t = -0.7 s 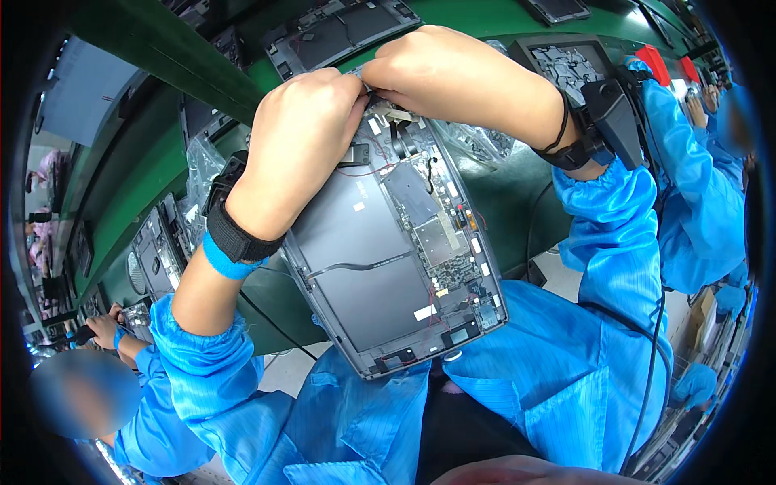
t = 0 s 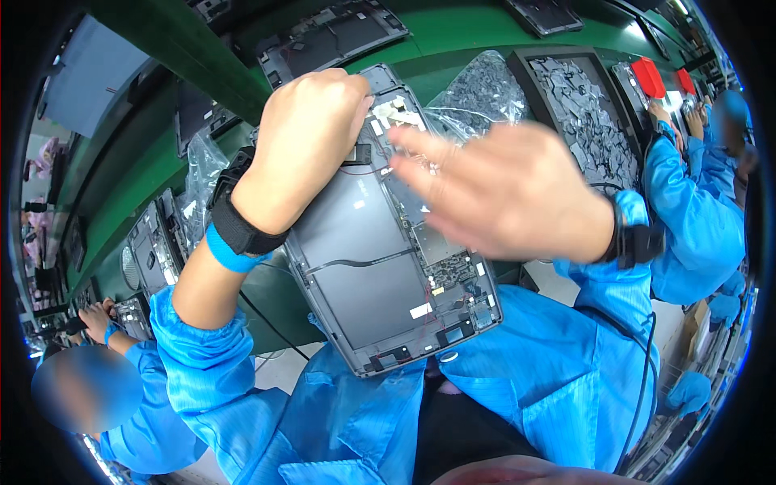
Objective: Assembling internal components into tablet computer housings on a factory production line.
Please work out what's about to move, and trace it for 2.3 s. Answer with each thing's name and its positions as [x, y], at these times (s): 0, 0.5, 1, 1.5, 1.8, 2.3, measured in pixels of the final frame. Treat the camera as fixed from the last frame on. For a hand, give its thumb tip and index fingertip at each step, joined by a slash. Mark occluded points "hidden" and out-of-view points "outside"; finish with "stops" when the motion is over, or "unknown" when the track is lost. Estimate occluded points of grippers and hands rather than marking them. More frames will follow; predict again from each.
small dark gray cover plate: [404, 182] [392, 138] [384, 117] stops
right hand: [444, 196]/[427, 166] [446, 165]/[427, 128] [430, 141]/[415, 117] [429, 152]/[421, 128] [423, 154]/[413, 127] [434, 168]/[408, 131]

